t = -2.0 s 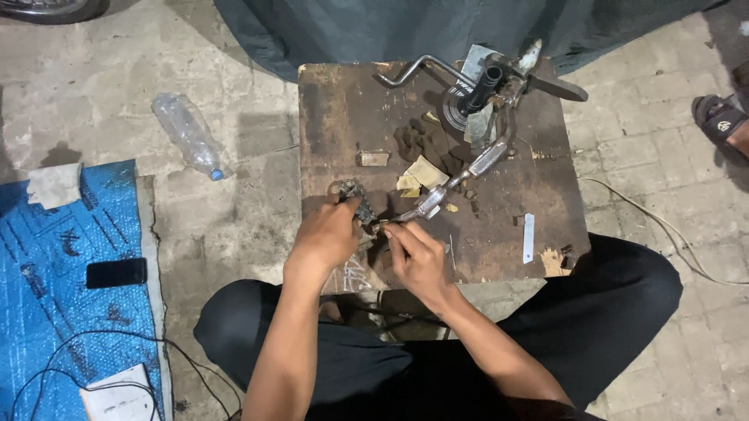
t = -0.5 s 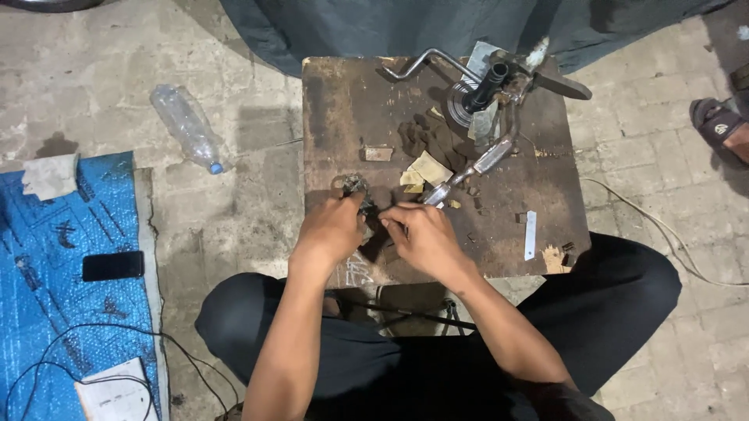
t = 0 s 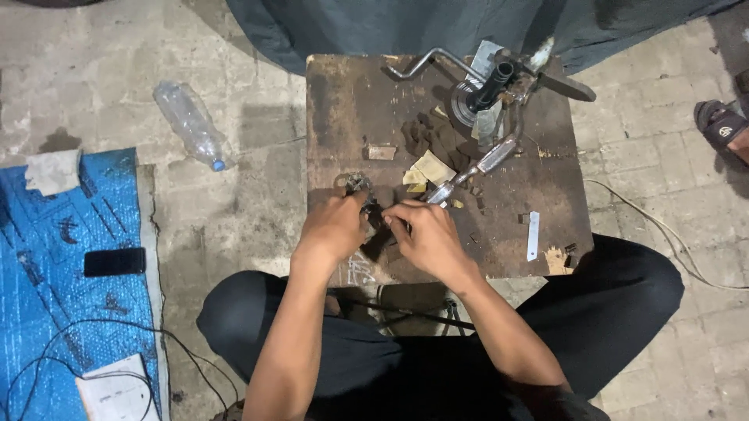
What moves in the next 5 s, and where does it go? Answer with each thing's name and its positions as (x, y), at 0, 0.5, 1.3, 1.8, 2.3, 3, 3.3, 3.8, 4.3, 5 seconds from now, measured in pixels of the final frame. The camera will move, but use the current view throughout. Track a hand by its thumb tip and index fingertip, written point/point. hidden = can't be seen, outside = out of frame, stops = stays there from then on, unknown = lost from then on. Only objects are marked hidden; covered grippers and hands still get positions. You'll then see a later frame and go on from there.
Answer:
left hand: (361, 221)/(363, 201) (367, 237)/(363, 199) stops

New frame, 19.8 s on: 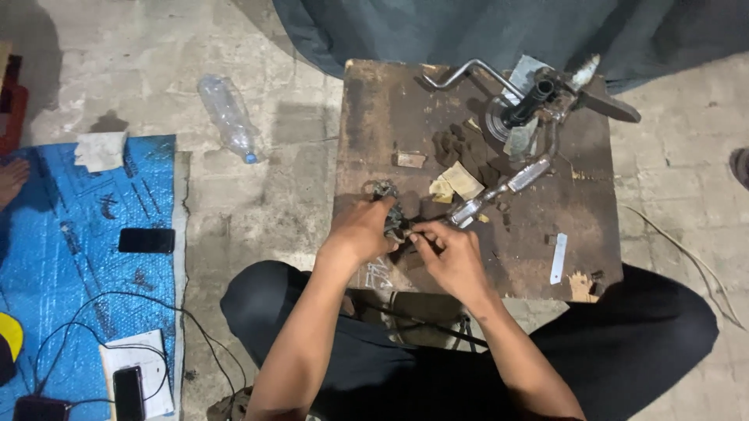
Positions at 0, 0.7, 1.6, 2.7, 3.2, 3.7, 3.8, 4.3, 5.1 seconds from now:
small folded piece of sandpaper: (410, 234) (445, 205) (434, 199) (468, 220) (463, 225) (459, 221) (453, 223) (427, 227) (429, 226)
left hand: (393, 246)/(389, 202) (406, 244)/(393, 194) (427, 205)/(429, 200) (463, 225)/(475, 222) (453, 227)/(463, 218) (454, 223)/(458, 222) (444, 224)/(448, 225) (411, 244)/(396, 201) (404, 254)/(400, 204)
right hand: (421, 238)/(413, 229) (447, 207)/(444, 206) (445, 198)/(439, 198) (468, 225)/(474, 206) (473, 228)/(473, 207) (466, 228)/(463, 218) (462, 229)/(454, 219) (437, 229)/(433, 227) (438, 233)/(430, 234)

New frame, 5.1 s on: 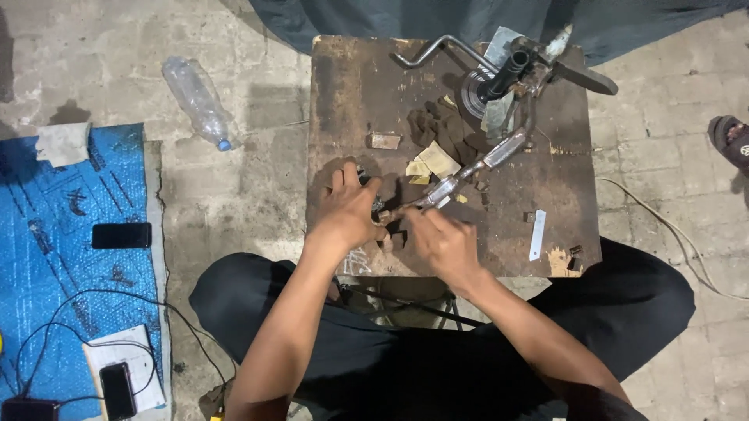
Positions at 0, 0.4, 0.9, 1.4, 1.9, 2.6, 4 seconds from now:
small folded piece of sandpaper: (406, 209) (407, 213) (420, 201) (400, 209) (407, 207) (419, 201) (416, 198)
right hand: (415, 216)/(407, 217) (412, 221)/(404, 220) (427, 210)/(417, 205) (405, 224)/(395, 219) (412, 223)/(402, 218) (422, 213)/(412, 210) (420, 213)/(407, 203)

